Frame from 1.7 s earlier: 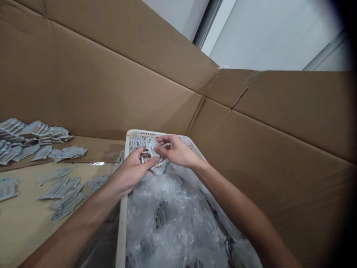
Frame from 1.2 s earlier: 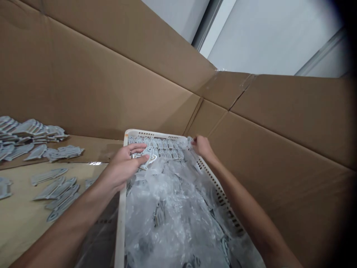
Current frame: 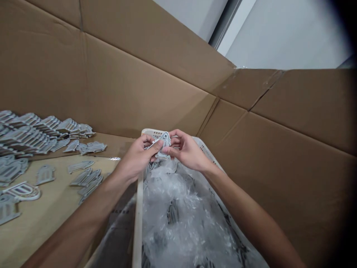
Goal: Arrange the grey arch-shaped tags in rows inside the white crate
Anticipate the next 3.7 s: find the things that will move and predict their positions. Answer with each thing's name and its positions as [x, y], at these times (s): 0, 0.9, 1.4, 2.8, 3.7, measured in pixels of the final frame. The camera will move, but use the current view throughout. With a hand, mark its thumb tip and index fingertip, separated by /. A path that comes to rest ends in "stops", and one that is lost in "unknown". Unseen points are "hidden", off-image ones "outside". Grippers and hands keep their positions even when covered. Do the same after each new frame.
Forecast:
small bunch of grey arch tags: [156, 143] [146, 139] [146, 139] [147, 140] [144, 138]
grey arch-shaped tag: [165, 143] [165, 160] [155, 165] [174, 158] [157, 157]
left hand: [167, 141]/[158, 144] [150, 132]/[144, 135] [150, 132]/[144, 136] [150, 134]/[145, 138] [147, 133]/[142, 137]
right hand: [161, 149]/[166, 140] [165, 160]/[167, 155] [152, 166]/[158, 159] [178, 155]/[176, 152] [160, 158]/[162, 154]

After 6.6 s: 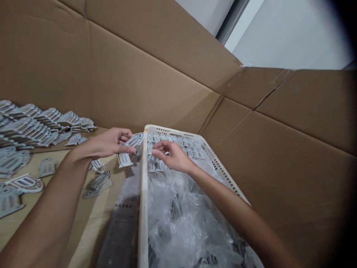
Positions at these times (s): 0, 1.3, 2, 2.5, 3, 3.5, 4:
grey arch-shaped tag: hidden [160, 149] [168, 158] [186, 158] [200, 157] [196, 153] [183, 162]
left hand: [139, 152]/[135, 147] [162, 137]/[157, 138] [169, 141]/[169, 138] [165, 144]/[163, 151] [164, 146]/[163, 152] [164, 147]/[162, 153] [163, 149]/[161, 153]
right hand: [152, 152]/[154, 152] [166, 157]/[164, 145] [168, 158]/[171, 161] [187, 162]/[190, 163] [199, 161]/[202, 159] [198, 155]/[200, 153] [182, 163]/[186, 162]

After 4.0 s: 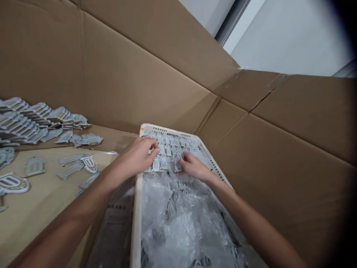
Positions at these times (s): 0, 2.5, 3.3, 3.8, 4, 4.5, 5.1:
grey arch-shaped tag: [178, 162] [165, 164] hidden hidden hidden hidden hidden
handful of grey arch tags: [71, 169] [72, 167] [142, 176] [154, 175] [146, 162] [144, 150] [150, 151]
grey arch-shaped tag: hidden hidden hidden [160, 159] [183, 144] [181, 157] [182, 160]
left hand: [159, 148]/[157, 152] [107, 178]/[108, 169] [148, 173]/[159, 158] [159, 182]/[167, 155] [157, 166]/[157, 137] [156, 157]/[157, 149] [157, 158]/[158, 149]
right hand: [178, 163]/[182, 162] [175, 168]/[178, 171] [148, 164]/[148, 156] [157, 162]/[151, 162] [181, 143]/[181, 150] [182, 156]/[185, 158] [181, 160]/[181, 159]

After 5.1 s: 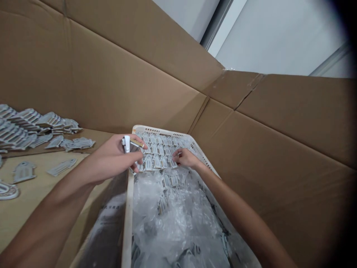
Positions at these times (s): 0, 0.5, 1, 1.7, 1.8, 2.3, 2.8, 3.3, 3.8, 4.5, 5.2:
handful of grey arch tags: [132, 147] [129, 147] [125, 143] [136, 145] [140, 147] [145, 149] [152, 154] [157, 155] [148, 153] hidden hidden
grey arch-shaped tag: hidden [140, 165] [151, 160] [181, 155] [181, 159] [179, 161] hidden hidden hidden hidden hidden
grey arch-shaped tag: hidden hidden hidden hidden hidden hidden [164, 151] [171, 155] [187, 157] [185, 160] hidden
grey arch-shaped tag: hidden hidden hidden hidden hidden hidden hidden hidden hidden [161, 158] [195, 143]
left hand: [145, 156]/[147, 148] [149, 151]/[147, 149] [145, 143]/[142, 143] [147, 142]/[145, 141] [152, 142]/[148, 143] [157, 145]/[149, 151] [166, 154]/[160, 160] [172, 154]/[167, 159] [155, 145]/[157, 153] [165, 155]/[160, 156] [162, 143]/[160, 149]
right hand: [173, 159]/[174, 158] [172, 160]/[173, 160] [159, 165]/[154, 156] [179, 154]/[185, 158] [178, 158]/[185, 161] [178, 162]/[179, 160] [160, 158]/[156, 146] [171, 161]/[178, 165] [188, 158]/[191, 161] [187, 161]/[187, 161] [195, 143]/[196, 146]

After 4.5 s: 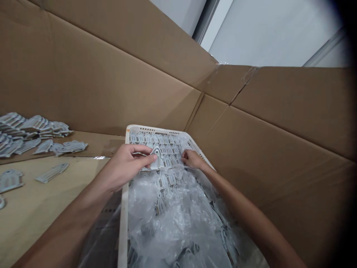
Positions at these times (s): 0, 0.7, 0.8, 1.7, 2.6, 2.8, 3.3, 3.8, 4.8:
grey arch-shaped tag: [156, 158] [192, 141] [192, 146] [197, 150] [199, 154] [196, 154] [189, 157] [188, 159] hidden
clear plastic sheet: [170, 212] [170, 212] [170, 212] [170, 212] [179, 213] [180, 213] [179, 210] [179, 210] [179, 215]
left hand: [160, 155]/[155, 155] [156, 143]/[154, 149] [154, 143]/[152, 150] [158, 149]/[156, 156] [166, 198]/[166, 206] [178, 191]/[168, 199] [176, 194]/[167, 188] [174, 194]/[167, 179] [171, 198]/[170, 194]
right hand: [184, 160]/[184, 159] [191, 141]/[192, 143] [192, 144]/[193, 147] [196, 150]/[197, 150] [196, 155]/[199, 157] [193, 153]/[198, 156] [188, 158]/[190, 159] [187, 159]/[189, 158] [170, 179]/[172, 184]

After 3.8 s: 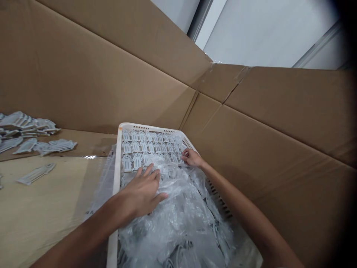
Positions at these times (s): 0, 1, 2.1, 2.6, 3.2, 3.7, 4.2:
stack of grey arch tags: [57, 146] [57, 146] [59, 145] [118, 166] [132, 166] [132, 164] [137, 163]
grey arch-shaped tag: hidden hidden hidden [144, 155] [187, 144] [189, 155] hidden
left hand: [166, 193]/[160, 178] [163, 197]/[162, 193] [77, 138]/[68, 138] [137, 153]/[131, 152] [152, 156]/[143, 153] [148, 152]/[137, 150] [150, 149]/[140, 149]
right hand: [181, 157]/[183, 156] [163, 178]/[165, 182] [162, 168]/[163, 176] [139, 155]/[147, 155] [184, 143]/[192, 142] [189, 156]/[187, 154] [177, 148]/[175, 149]

